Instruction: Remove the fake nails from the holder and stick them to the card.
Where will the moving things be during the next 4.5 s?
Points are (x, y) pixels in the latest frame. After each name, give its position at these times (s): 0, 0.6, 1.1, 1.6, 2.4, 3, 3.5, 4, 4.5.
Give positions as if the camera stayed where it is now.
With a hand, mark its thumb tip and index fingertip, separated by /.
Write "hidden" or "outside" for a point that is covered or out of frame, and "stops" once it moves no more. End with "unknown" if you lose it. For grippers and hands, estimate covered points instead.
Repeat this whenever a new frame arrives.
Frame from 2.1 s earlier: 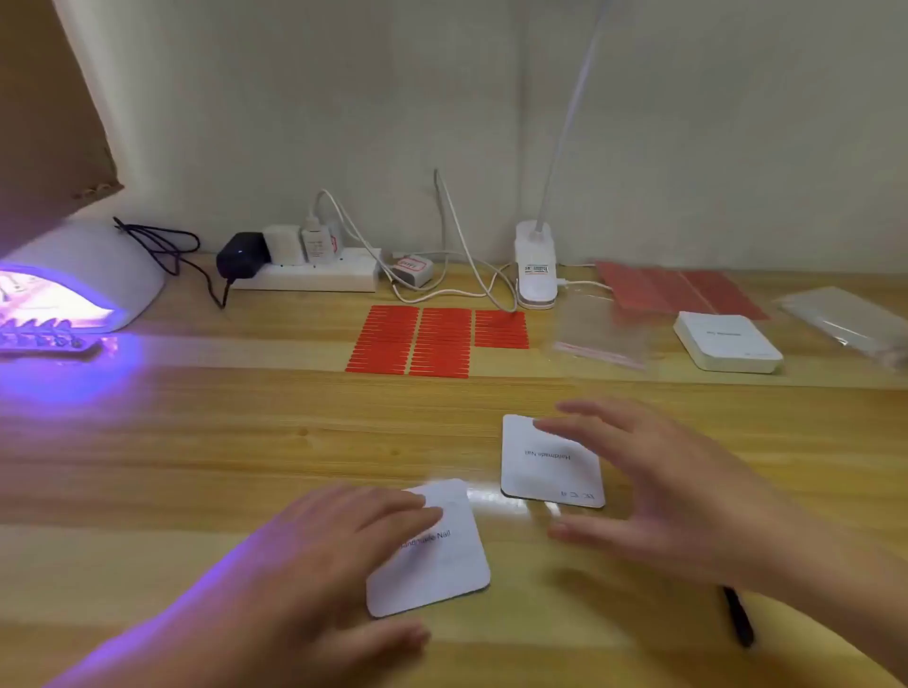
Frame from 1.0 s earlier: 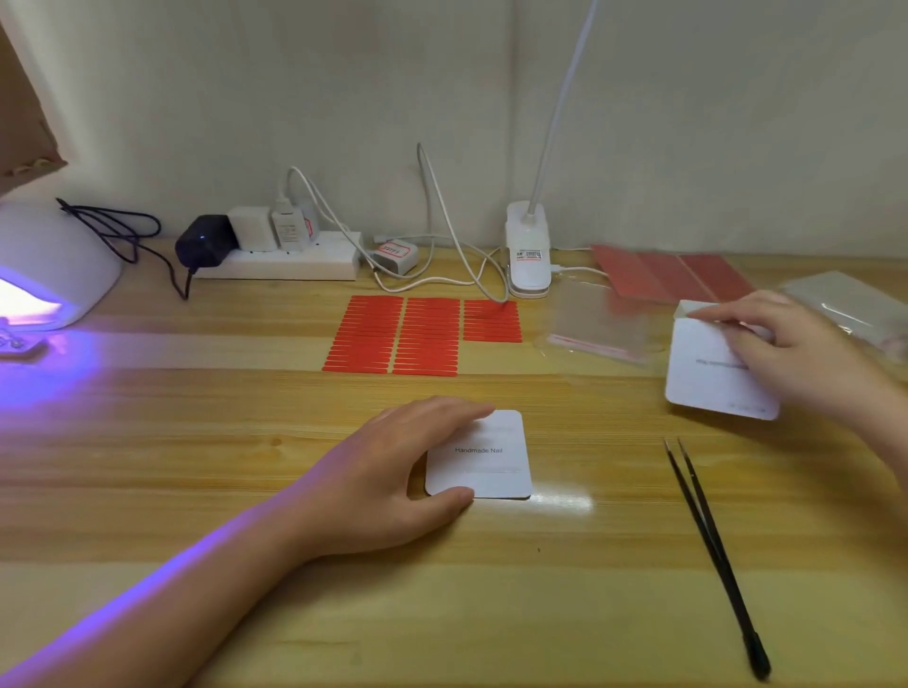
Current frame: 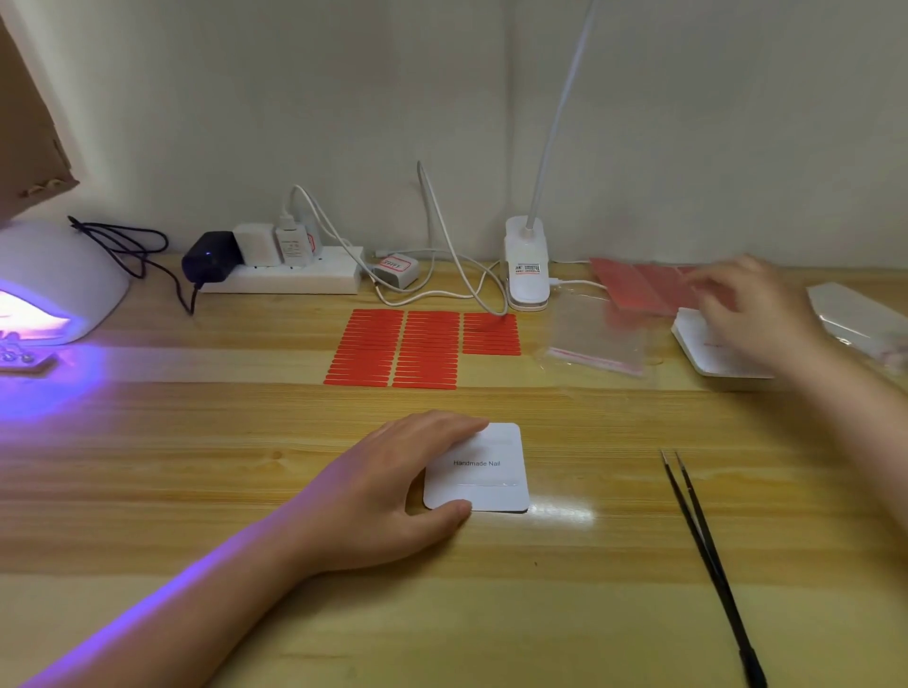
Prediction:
black tweezers: (714, 567) (714, 567) (714, 567) (714, 567) (605, 376) (562, 414) (565, 413) stops
wooden nail holder with metal pegs: (14, 359) (14, 359) (14, 359) (14, 359) (14, 359) (14, 359) (74, 373) (139, 389) (211, 406)

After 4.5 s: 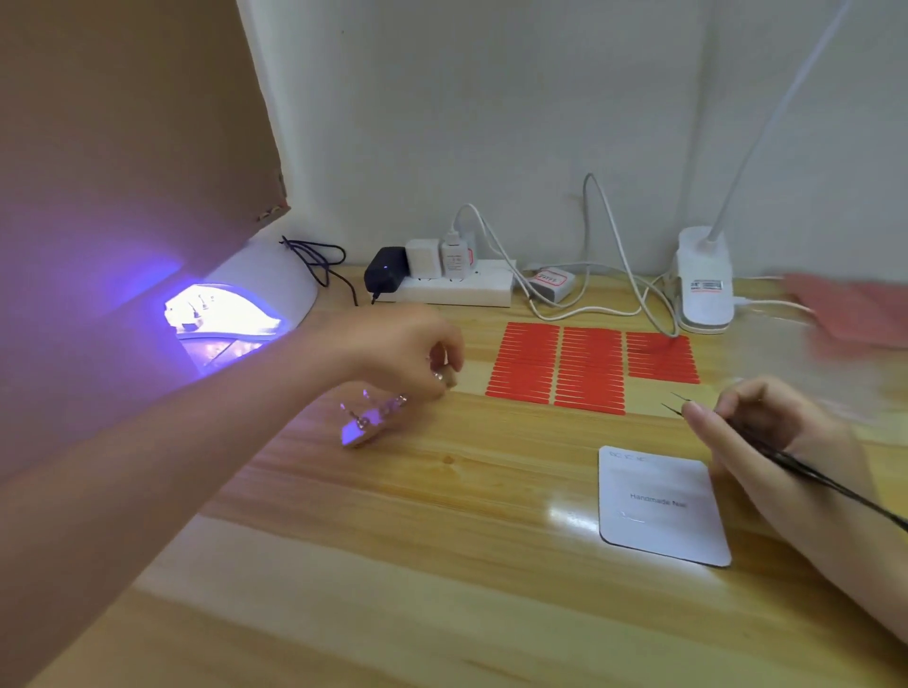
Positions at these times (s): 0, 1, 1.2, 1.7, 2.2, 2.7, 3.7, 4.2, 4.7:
black tweezers: (789, 462) (785, 446) (765, 451) (765, 452) (864, 433) (838, 432) (696, 473) (707, 452) (726, 432)
wooden nail holder with metal pegs: (394, 407) (660, 396) (665, 411) (667, 419) (674, 425) (662, 432) stops
large pink fake nail: hidden (605, 367) (609, 376) (607, 387) (609, 394) (606, 395) (606, 395) (607, 394) (617, 387)
small pink fake nail: hidden (628, 371) (633, 381) (628, 391) stops
left hand: (449, 382)/(463, 372) (614, 374)/(607, 386) (618, 377)/(616, 398) (612, 422)/(623, 395) (622, 418)/(622, 405) (615, 407)/(625, 404) (612, 410)/(625, 404) (612, 411)/(623, 387) (614, 412)/(628, 401)
right hand: (691, 416)/(711, 426) (733, 417)/(770, 399) (704, 431)/(750, 412) (706, 431)/(749, 419) (837, 345)/(773, 361) (757, 388)/(758, 369) (628, 410)/(636, 413) (629, 407)/(632, 407) (652, 387)/(645, 390)

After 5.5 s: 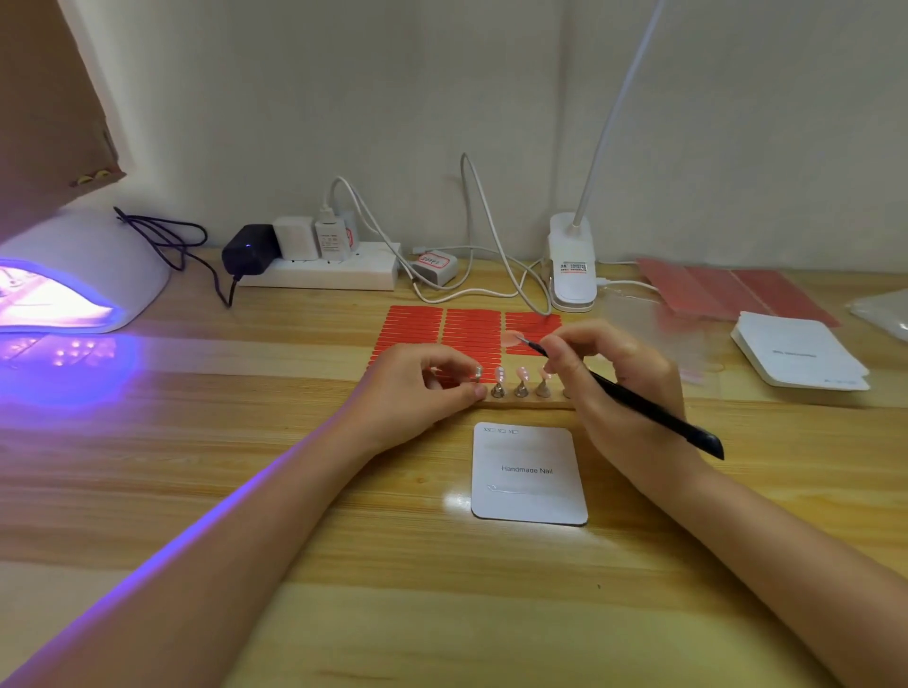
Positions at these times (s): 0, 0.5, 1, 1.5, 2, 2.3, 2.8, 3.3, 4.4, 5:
black tweezers: (624, 396) (650, 449) (620, 493) (611, 513) (602, 533) (609, 520) (634, 445) (554, 451) (550, 446) (553, 444)
large pink fake nail: (514, 339) (523, 390) (501, 432) (493, 445) stops
left hand: (488, 388)/(488, 372) (444, 383)/(455, 372) (491, 462)/(498, 431) (491, 462)/(496, 432) (499, 458)/(499, 433) (496, 459)/(501, 433) (502, 460)/(499, 434) (498, 477)/(504, 423) stops
right hand: (546, 337)/(536, 341) (561, 388)/(554, 397) (525, 429)/(533, 439) (518, 447)/(534, 458) (502, 467)/(528, 477) (503, 474)/(520, 474) (538, 395)/(540, 411) (486, 450)/(505, 424) (483, 449)/(504, 425) (489, 442)/(510, 417)

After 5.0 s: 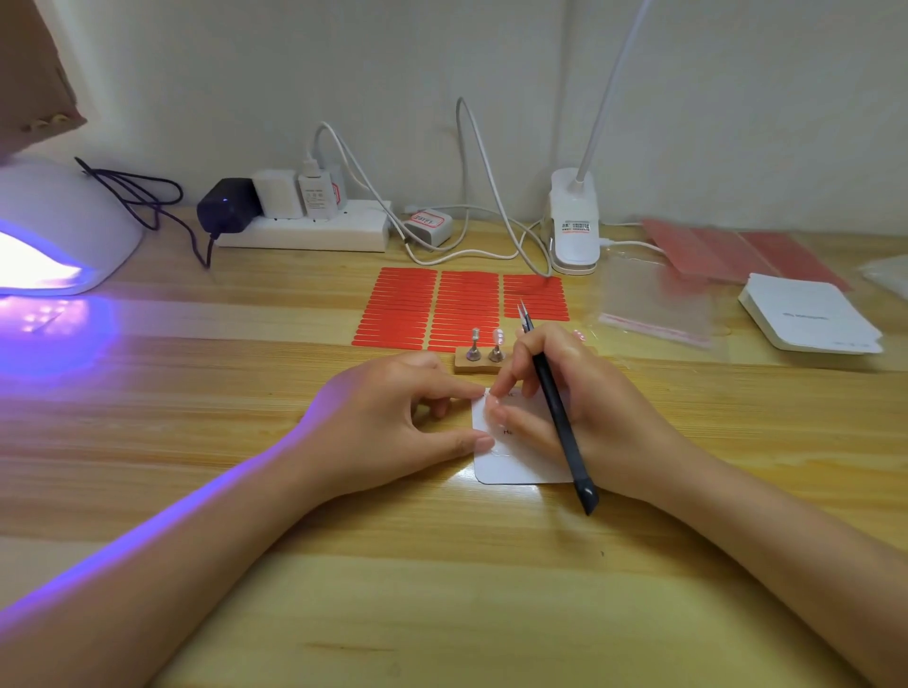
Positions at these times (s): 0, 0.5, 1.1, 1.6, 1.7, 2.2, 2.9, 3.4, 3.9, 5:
black tweezers: (556, 407) (555, 406) (547, 414) (548, 414) (552, 415) (638, 403) (629, 392) (625, 411) (628, 398) (675, 361)
left hand: (500, 445)/(502, 391) (498, 446)/(501, 390) (495, 445)/(506, 389) (496, 443)/(504, 390) (493, 443)/(504, 389) (485, 439)/(498, 389) (487, 437)/(497, 390) (484, 439)/(497, 390) (486, 436)/(498, 389) (499, 376)/(493, 313)
right hand: (488, 407)/(511, 379) (487, 413)/(507, 385) (484, 416)/(496, 392) (485, 419)/(496, 399) (483, 412)/(502, 394) (521, 391)/(523, 393) (533, 371)/(578, 402) (527, 385)/(571, 418) (531, 375)/(581, 406) (587, 297)/(547, 328)

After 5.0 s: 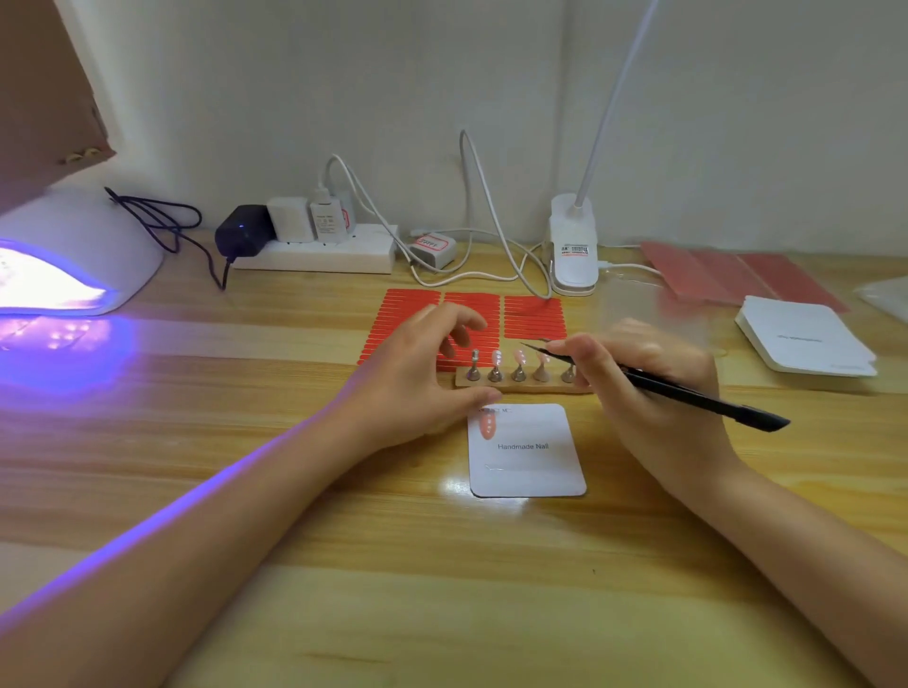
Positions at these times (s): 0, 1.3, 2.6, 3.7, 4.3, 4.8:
black tweezers: (658, 386) (603, 419) (624, 374) (625, 490) (623, 464) (651, 439)
small pink fake nail: (497, 356) (497, 356) (501, 346) (507, 421) stops
left hand: (497, 396)/(491, 335) (508, 371)/(504, 370) (507, 372)/(501, 367) (512, 396)/(506, 333) (511, 396)/(506, 334) (487, 342)/(486, 319)
right hand: (574, 325)/(540, 352) (517, 389)/(532, 369) (544, 339)/(538, 349) (526, 430)/(551, 441) (518, 426)/(542, 451) (560, 387)/(556, 424)

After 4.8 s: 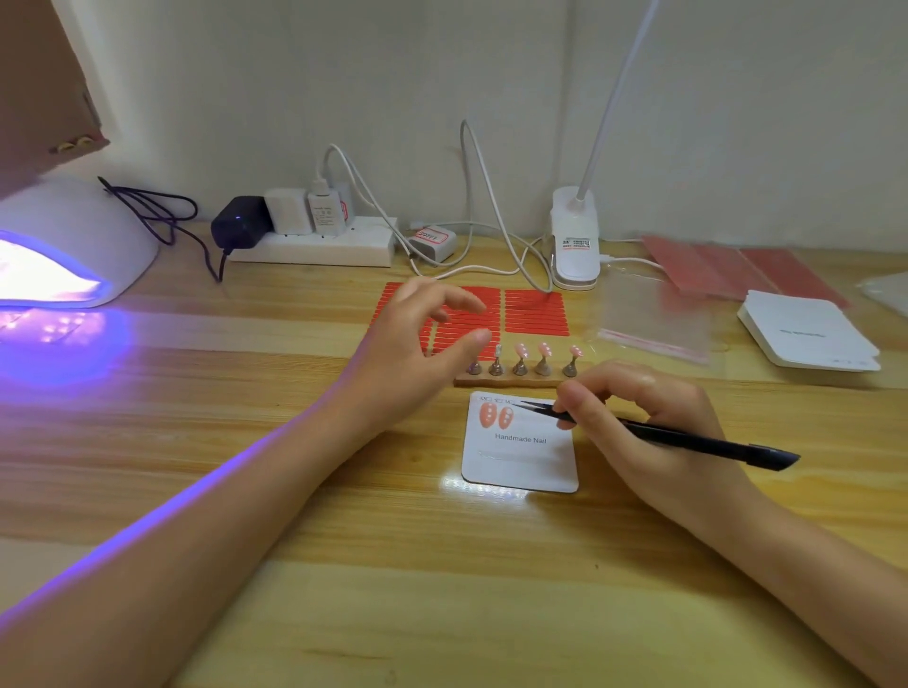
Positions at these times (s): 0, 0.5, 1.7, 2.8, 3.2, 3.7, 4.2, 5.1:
white printed nail card: (519, 441) (522, 444) (527, 453) (537, 453) stops
black tweezers: (655, 433) (641, 412) (635, 401) (667, 389) (659, 402) (683, 396) (688, 391) (682, 398)
small pink fake nail: (505, 417) (505, 417) (511, 423) (530, 386) (517, 405) (510, 406) (517, 427) (518, 435)
left hand: (488, 335)/(488, 311) (499, 459)/(503, 387) (505, 472)/(520, 401) (509, 413)/(508, 387) (538, 428)/(534, 384) (534, 420)/(520, 404) (529, 422)/(524, 425) (546, 443)/(512, 398)
right hand: (563, 380)/(559, 417) (560, 373)/(549, 414) (551, 364)/(548, 411) (600, 346)/(574, 382) (586, 354)/(564, 395) (606, 340)/(582, 379) (610, 335)/(586, 366) (593, 343)/(578, 392)

